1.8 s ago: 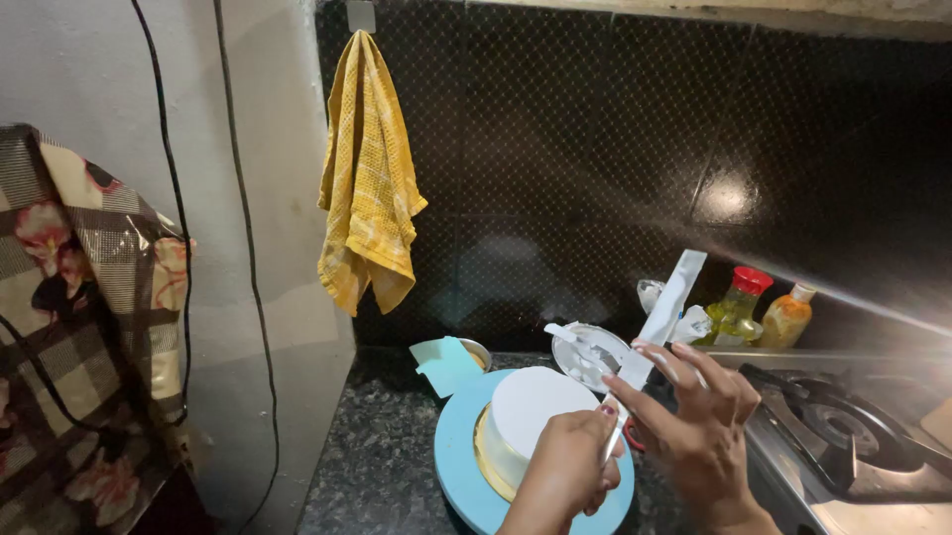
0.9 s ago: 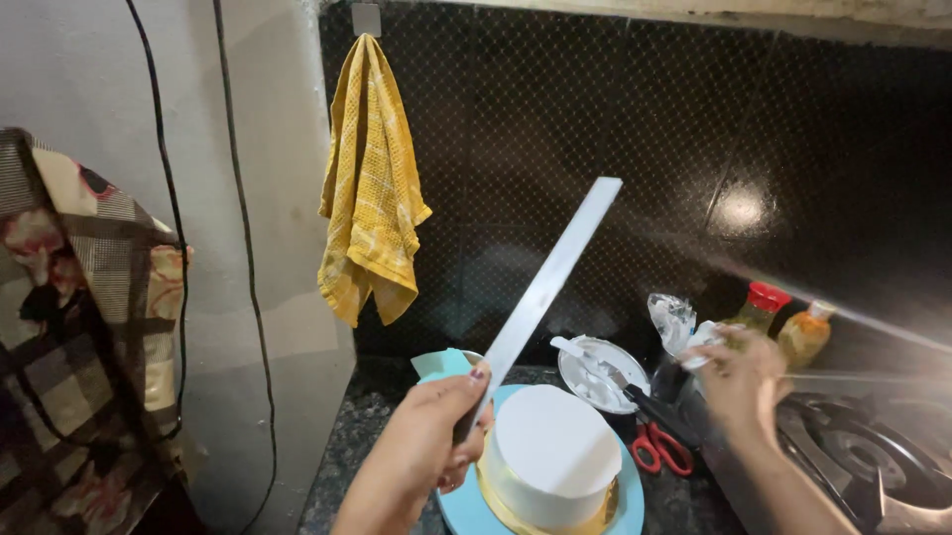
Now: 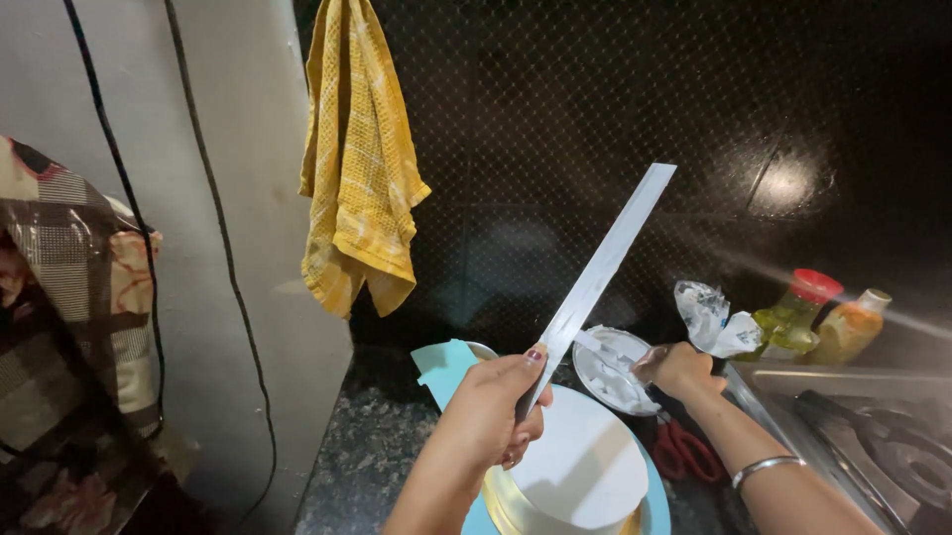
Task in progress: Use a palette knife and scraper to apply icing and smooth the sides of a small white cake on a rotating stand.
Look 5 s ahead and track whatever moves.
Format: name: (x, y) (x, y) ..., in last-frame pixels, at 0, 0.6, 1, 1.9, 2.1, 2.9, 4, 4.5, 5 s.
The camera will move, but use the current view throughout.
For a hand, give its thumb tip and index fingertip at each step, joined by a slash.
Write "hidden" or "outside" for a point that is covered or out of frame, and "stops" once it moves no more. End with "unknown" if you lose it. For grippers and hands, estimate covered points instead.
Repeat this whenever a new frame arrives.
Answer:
long steel palette knife: (592, 285) (581, 293) (572, 299) (572, 314) (584, 323) (796, 416) (792, 422) (789, 449) (784, 475)
left hand: (532, 346)/(542, 401) (527, 350)/(536, 400) (521, 357)/(530, 408) (513, 347)/(535, 423) (513, 349)/(548, 434) outside outside outside outside
right hand: (636, 375)/(645, 369) (630, 367)/(628, 374) (641, 377)/(631, 358) (653, 380)/(639, 357) (669, 356)/(652, 332) (791, 479)/(741, 422) (800, 474)/(735, 434) (797, 488)/(732, 441) (789, 507)/(728, 464)

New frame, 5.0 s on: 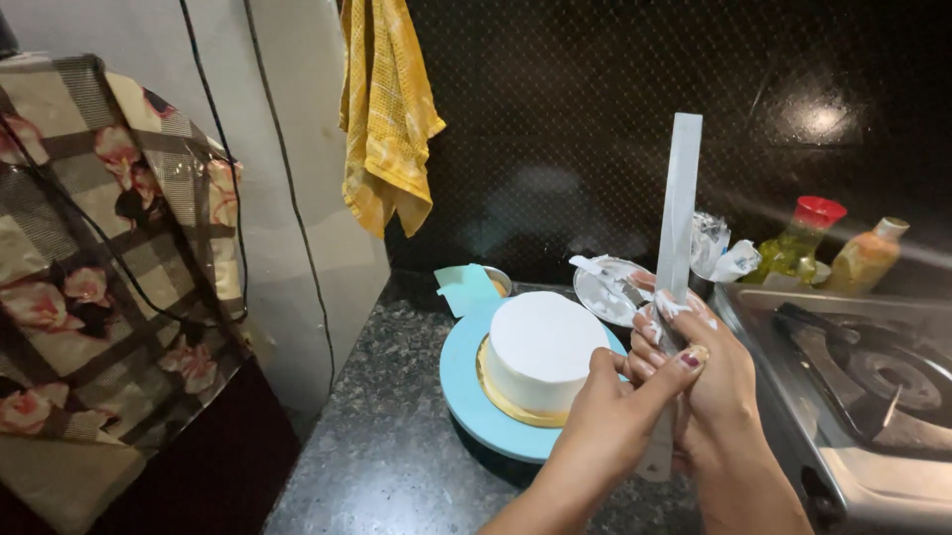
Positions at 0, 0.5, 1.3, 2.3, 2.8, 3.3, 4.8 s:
long steel palette knife: (671, 282) (663, 283) (624, 322) (608, 347) (596, 353) (560, 368) (556, 371)
left hand: (686, 359)/(643, 377) (522, 310)/(528, 322) (445, 359)/(469, 367) (444, 353)/(468, 366) (449, 352)/(470, 367) (452, 352)/(474, 363) (460, 361)/(477, 381)
right hand: (668, 300)/(635, 282) (662, 324)/(642, 305) (647, 369)/(647, 342) (620, 378)/(635, 362) (607, 388)/(624, 368) (575, 404)/(587, 379) (570, 406)/(584, 382)

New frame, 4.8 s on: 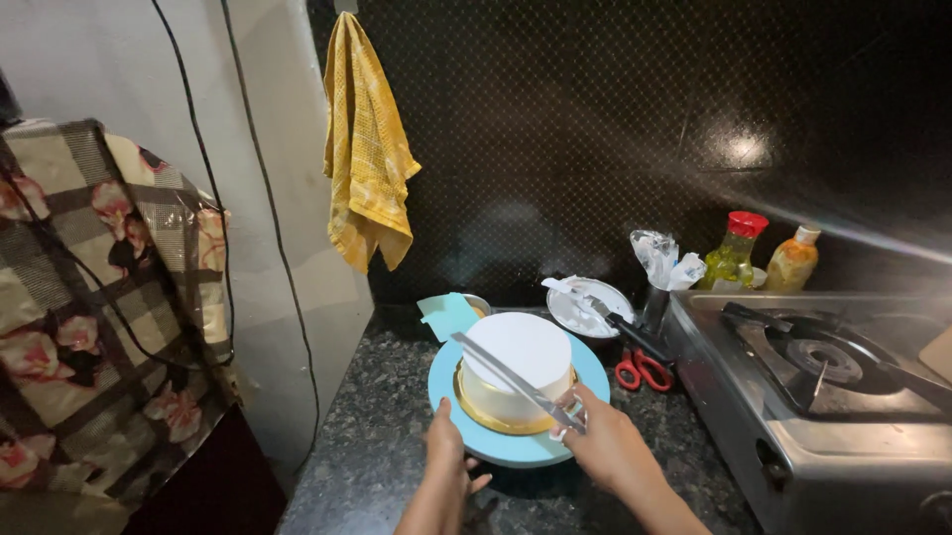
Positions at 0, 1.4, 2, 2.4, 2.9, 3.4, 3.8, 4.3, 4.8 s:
long steel palette knife: (538, 398) (575, 351) (543, 364) (531, 386) (577, 343) (550, 357) (532, 373) (575, 328) (577, 327)
left hand: (443, 399)/(462, 418) (423, 381)/(448, 390) (421, 380)/(452, 386) (413, 378)/(452, 383) (416, 378)/(455, 385) (415, 375)/(454, 382) (406, 374)/(437, 392) (406, 378)/(420, 402) (409, 379)/(434, 398)
right hand: (555, 432)/(567, 407) (588, 379)/(601, 363) (557, 390)/(567, 375) (549, 410)/(552, 392) (590, 364)/(600, 355) (567, 378)/(575, 365) (575, 401)/(561, 383) (601, 363)/(601, 340) (605, 358)/(613, 338)

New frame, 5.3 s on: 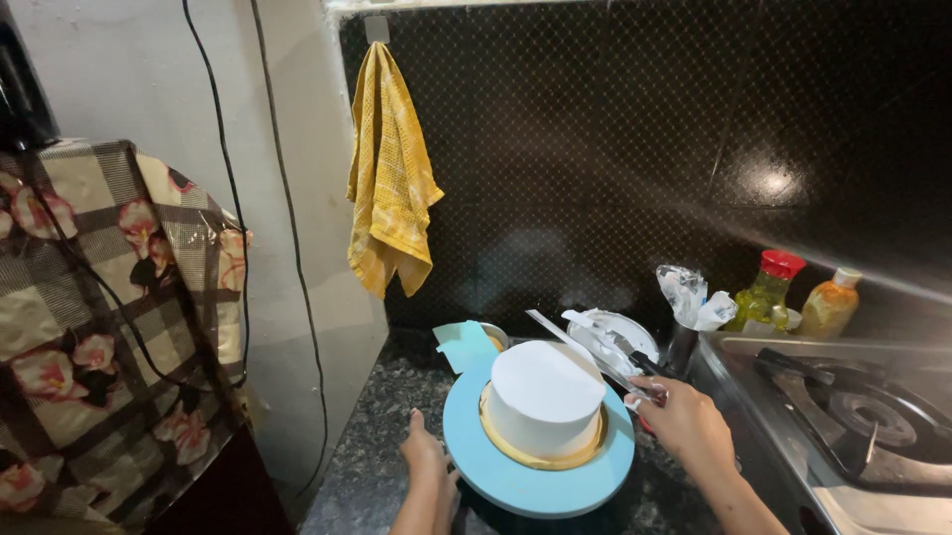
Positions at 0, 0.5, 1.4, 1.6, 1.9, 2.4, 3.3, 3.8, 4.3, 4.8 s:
long steel palette knife: (604, 367) (598, 384) (609, 381) (604, 381) (577, 395) (594, 376) (560, 413) (613, 383) (572, 419) (617, 384)
left hand: (415, 411)/(426, 436) (417, 410)/(437, 436) stops
right hand: (628, 400)/(636, 381) (627, 415)/(632, 396) (633, 412)/(639, 398) (632, 415)/(638, 397) (610, 430)/(616, 415) (622, 413)/(629, 397) (597, 438)/(594, 417) (644, 413)/(649, 396) (607, 456)/(608, 432) (649, 417)/(654, 403)

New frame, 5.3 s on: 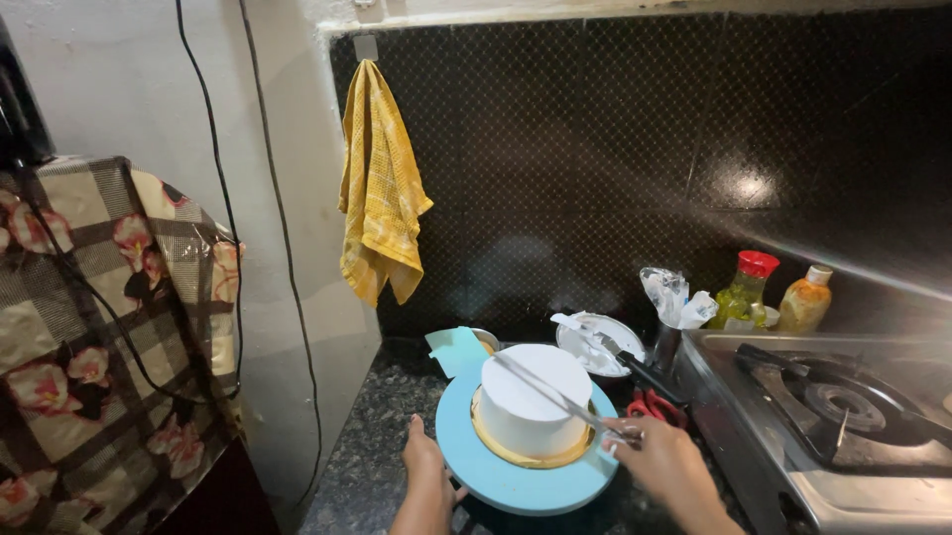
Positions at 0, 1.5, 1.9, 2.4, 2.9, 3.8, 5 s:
long steel palette knife: (568, 404) (586, 372) (564, 386) (564, 388) (590, 379) (567, 348) (606, 295)
blue turntable with white cake: (528, 429) (529, 426) (529, 428) (529, 427) (530, 428) (540, 404) (540, 404)
left hand: (413, 417)/(436, 434) (416, 419)/(432, 440) (416, 420)/(432, 440) (413, 419)/(431, 437) (414, 421)/(427, 442) (422, 385)/(452, 402) (580, 338)/(584, 380)
right hand: (606, 444)/(611, 425) (611, 396)/(615, 384) (591, 410)/(594, 397) (599, 414)/(597, 403) (628, 409)/(623, 397) (599, 392)/(575, 379) (602, 296)/(589, 290)

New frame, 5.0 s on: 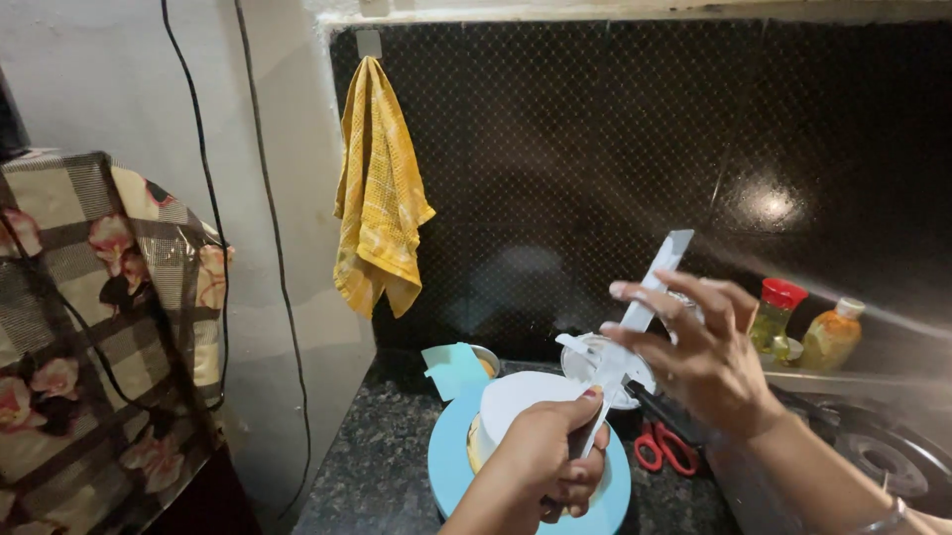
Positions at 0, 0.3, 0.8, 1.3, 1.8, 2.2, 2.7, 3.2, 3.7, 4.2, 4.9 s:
long steel palette knife: (626, 342) (603, 343) (533, 276) (528, 271) (522, 275) (527, 278) (522, 284) (520, 292) (513, 297) (514, 302) (530, 321)
left hand: (593, 390)/(597, 443) (551, 395)/(547, 444) (503, 319)/(512, 366) (515, 293)/(524, 339) (511, 293)/(522, 340) (513, 294)/(524, 343) (508, 298)/(521, 348) (507, 306)/(523, 354) (500, 311)/(516, 358) (502, 314)/(519, 362) (501, 324)/(537, 380)
right hand: (620, 341)/(607, 336) (668, 268)/(656, 260) (636, 306)/(642, 310) (618, 366)/(630, 357) (621, 367)/(626, 368) (620, 371)/(624, 368) (616, 369)/(625, 366) (617, 366)/(610, 368) (625, 391)/(617, 377) (646, 390)/(643, 368) (635, 310)/(606, 308)

